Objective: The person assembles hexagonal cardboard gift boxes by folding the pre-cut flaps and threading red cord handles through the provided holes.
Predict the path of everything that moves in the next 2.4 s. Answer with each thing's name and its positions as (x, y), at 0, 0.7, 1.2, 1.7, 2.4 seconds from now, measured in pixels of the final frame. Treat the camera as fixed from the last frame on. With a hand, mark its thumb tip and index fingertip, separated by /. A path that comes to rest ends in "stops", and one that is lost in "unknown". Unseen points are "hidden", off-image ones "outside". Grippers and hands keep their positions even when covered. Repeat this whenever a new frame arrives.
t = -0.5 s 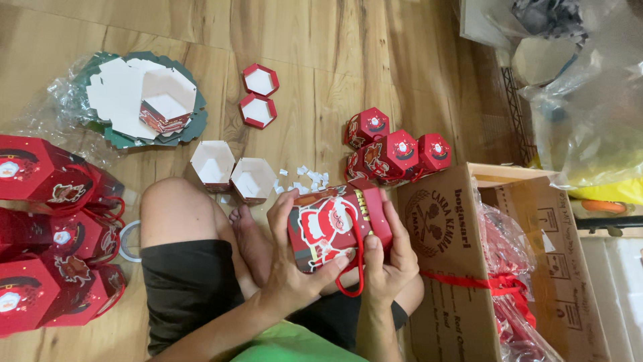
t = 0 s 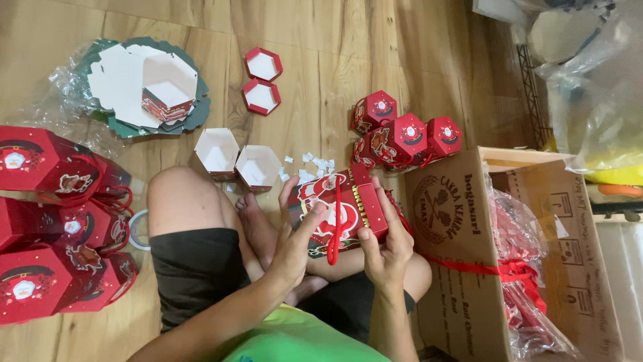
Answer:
red hexagonal gift box with cord handle: (337, 211) (341, 213) (335, 215) (343, 196) (340, 103)
left hand: (330, 208)/(302, 179) (317, 189)/(331, 193) (305, 175)/(330, 185) (323, 184)/(309, 165) (338, 103)/(326, 101)
right hand: (361, 234)/(380, 195) (442, 239)/(398, 170) (376, 218)/(376, 165) (359, 204)/(352, 184) (383, 244)/(394, 232)

